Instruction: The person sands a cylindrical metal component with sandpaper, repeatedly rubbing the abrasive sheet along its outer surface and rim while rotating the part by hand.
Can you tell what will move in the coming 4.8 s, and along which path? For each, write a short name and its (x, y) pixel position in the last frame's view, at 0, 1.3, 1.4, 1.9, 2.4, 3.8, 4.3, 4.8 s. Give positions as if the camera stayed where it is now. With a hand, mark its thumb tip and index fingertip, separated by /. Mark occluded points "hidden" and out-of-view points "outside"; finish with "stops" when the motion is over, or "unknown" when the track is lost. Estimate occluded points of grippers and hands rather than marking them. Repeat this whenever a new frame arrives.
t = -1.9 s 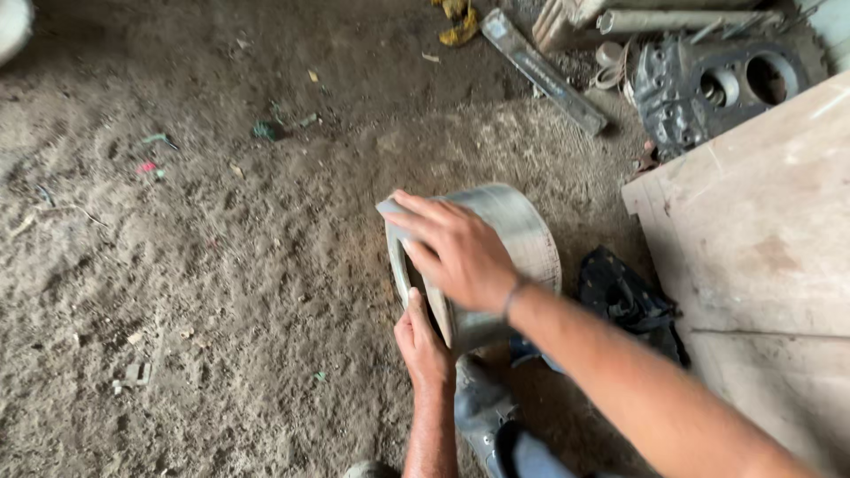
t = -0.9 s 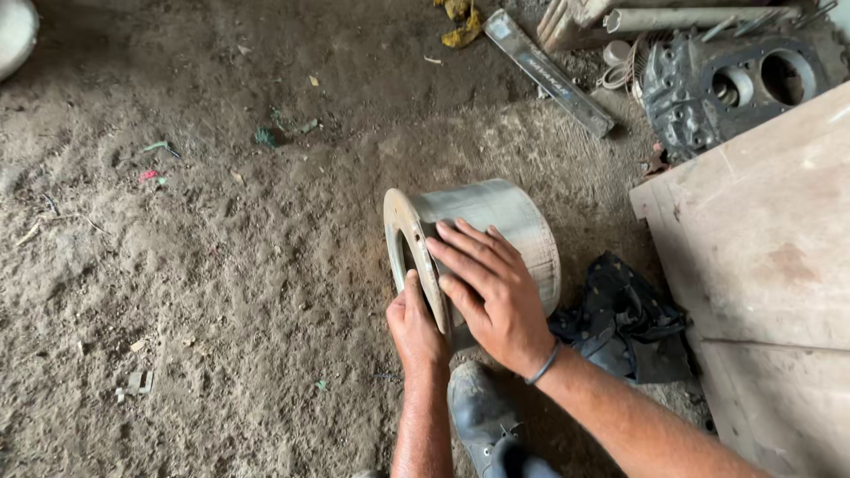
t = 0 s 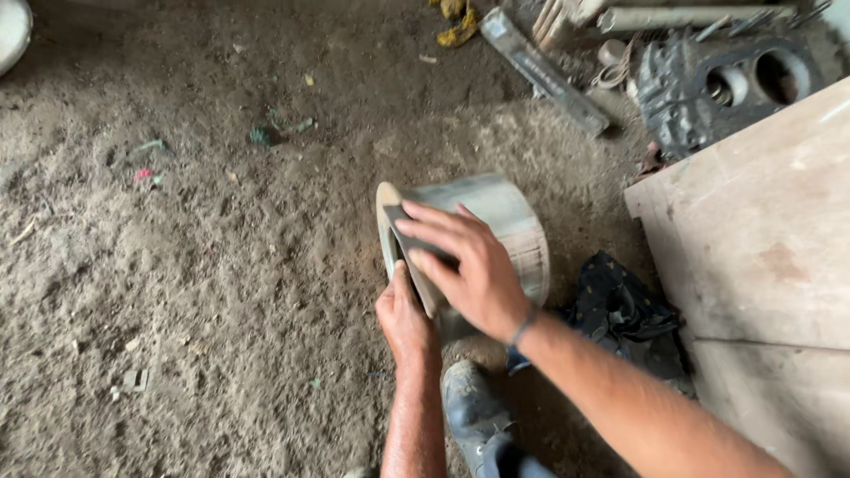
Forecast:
gray sandpaper sheet: (413, 248) (408, 224) (408, 223) (409, 262) (403, 257) (439, 297) (442, 303) (438, 283)
right hand: (416, 253)/(404, 224) (398, 210)/(389, 185) (391, 208)/(390, 194) (410, 287)/(405, 257) (410, 279)/(400, 260) (438, 297)/(433, 270) (440, 305)/(437, 280) (433, 307)/(428, 269)

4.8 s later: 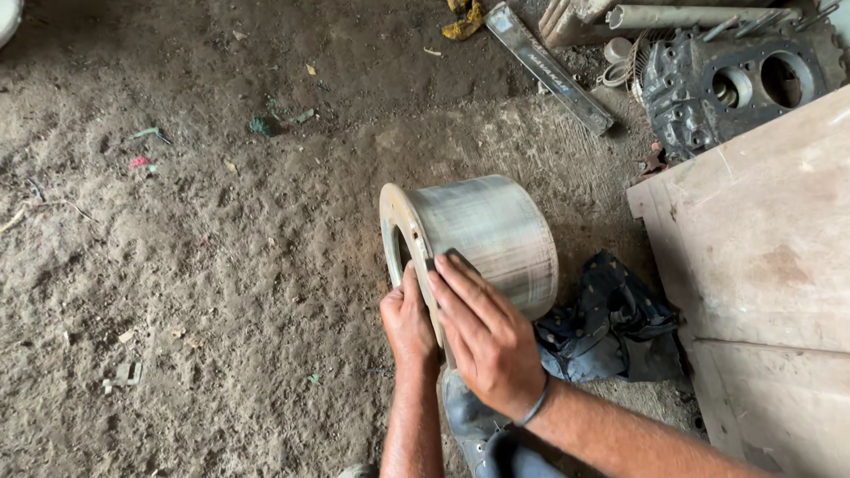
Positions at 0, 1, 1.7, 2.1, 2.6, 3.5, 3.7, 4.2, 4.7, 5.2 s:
gray sandpaper sheet: (444, 285) (430, 291) (416, 243) (422, 271) (417, 256) (408, 213) (410, 243) (409, 236) (410, 219) (410, 219)
right hand: (438, 310)/(434, 271) (430, 318)/(432, 269) (405, 246)/(402, 209) (421, 310)/(420, 268) (419, 295)/(416, 262) (403, 219)/(394, 200) (418, 279)/(409, 247) (409, 256)/(401, 225) (406, 230)/(395, 210) (405, 226)/(398, 212)

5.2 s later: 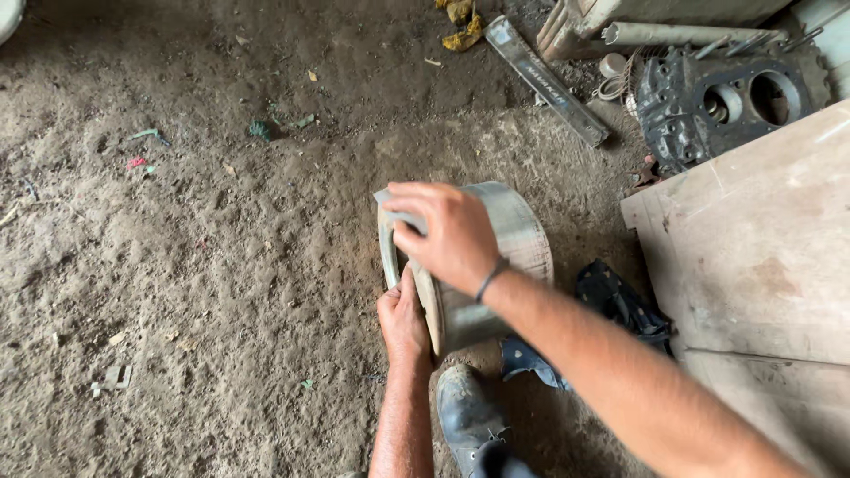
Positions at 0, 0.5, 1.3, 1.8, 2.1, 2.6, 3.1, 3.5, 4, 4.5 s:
flanged metal cylinder: (466, 268) (467, 266) (475, 294) (470, 276) (472, 273) stops
gray sandpaper sheet: (404, 218) (408, 228) (404, 226) (411, 254) (418, 269) (402, 224) (409, 220) (410, 249) (423, 278) (436, 292)
left hand: (405, 267)/(431, 279) (408, 274)/(431, 288) (414, 296)/(448, 305) (410, 296)/(442, 298) (412, 282)/(442, 302) (414, 285)/(443, 308) (422, 293)/(449, 319) (416, 294)/(444, 315) (420, 290)/(447, 312) (426, 293)/(451, 314)
right hand: (398, 224)/(392, 210) (407, 235)/(398, 216) (395, 233)/(388, 226) (417, 273)/(408, 239) (424, 290)/(421, 256) (407, 236)/(393, 213) (405, 229)/(394, 214) (421, 280)/(411, 252) (431, 311)/(424, 283) (447, 329)/(442, 306)

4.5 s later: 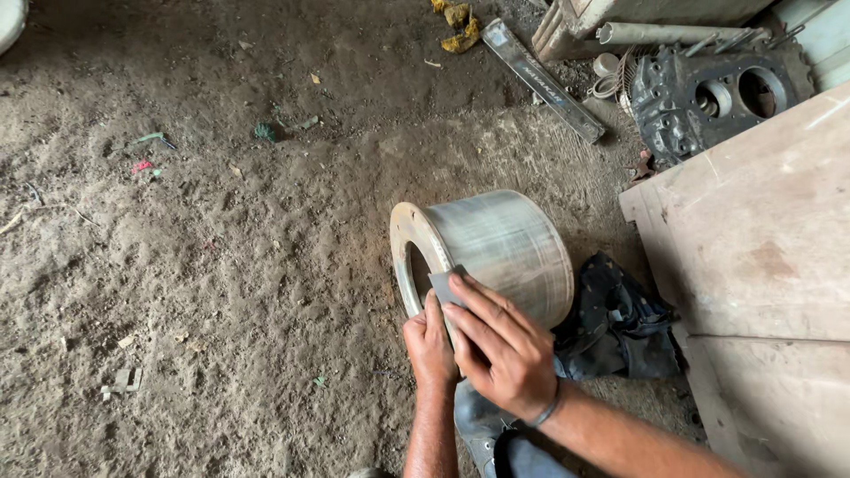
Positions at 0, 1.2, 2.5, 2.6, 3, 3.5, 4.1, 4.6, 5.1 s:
flanged metal cylinder: (482, 274) (476, 278) (472, 267) (473, 266) (470, 264) (468, 262) (471, 259) stops
gray sandpaper sheet: (446, 291) (432, 256) (417, 238) (429, 264) (416, 227) (417, 226) (423, 235) (433, 235) (422, 236)
left hand: (432, 293)/(457, 313) (423, 300)/(449, 317) (416, 285)/(442, 306) (416, 283)/(442, 306) (412, 275)/(437, 292) (408, 269)/(433, 284) (411, 267)/(435, 281) (411, 268)/(435, 286) (407, 260)/(432, 274)
right hand: (458, 327)/(453, 304) (435, 272)/(433, 246) (412, 248)/(407, 223) (433, 299)/(430, 273) (412, 240)/(405, 219) (411, 241)/(408, 214) (425, 262)/(422, 237) (432, 246)/(425, 220) (418, 251)/(415, 219)

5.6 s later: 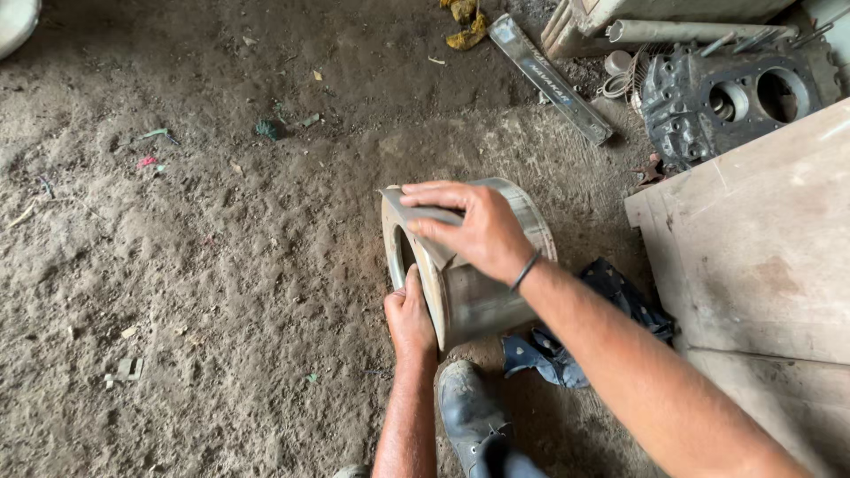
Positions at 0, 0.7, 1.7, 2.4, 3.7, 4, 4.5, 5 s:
gray sandpaper sheet: (422, 226) (420, 270) (415, 237) (393, 211) (413, 243) (405, 237) (405, 237) (398, 228)
left hand: (412, 269)/(438, 290) (418, 278)/(439, 305) (418, 269)/(446, 282) (455, 319)/(431, 305) (468, 313)/(448, 300) (484, 322)/(445, 299) (482, 330)/(451, 317) (479, 324)/(449, 311)
right hand: (417, 229)/(408, 202) (424, 305)/(424, 274) (421, 253)/(405, 220) (388, 217)/(382, 197) (422, 279)/(414, 225) (410, 248)/(401, 206) (407, 239)/(397, 200) (393, 232)/(390, 191)

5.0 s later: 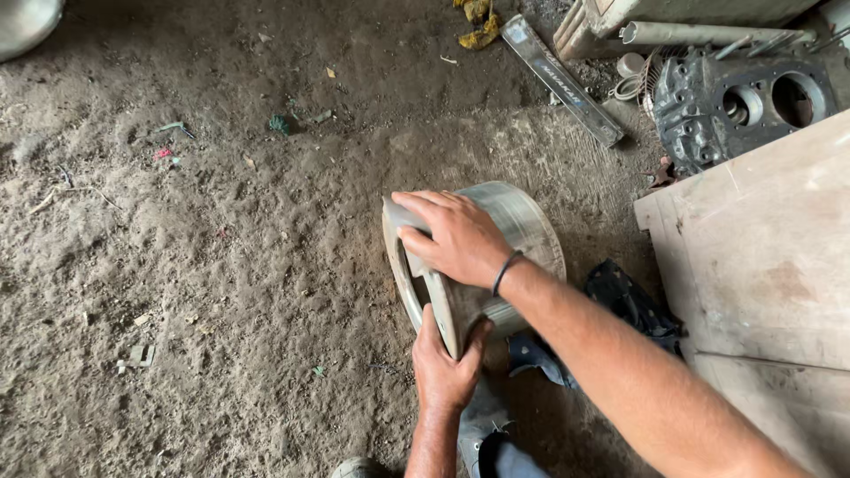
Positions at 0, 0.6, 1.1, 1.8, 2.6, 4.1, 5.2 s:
gray sandpaper sheet: (408, 226) (408, 224) (405, 224) (423, 245) (431, 272) (426, 258) (437, 271)
right hand: (403, 230)/(401, 190) (409, 240)/(406, 197) (406, 232)/(400, 195) (419, 265)/(421, 214) (431, 301)/(430, 243) (418, 271)/(417, 226) (440, 294)/(431, 251)

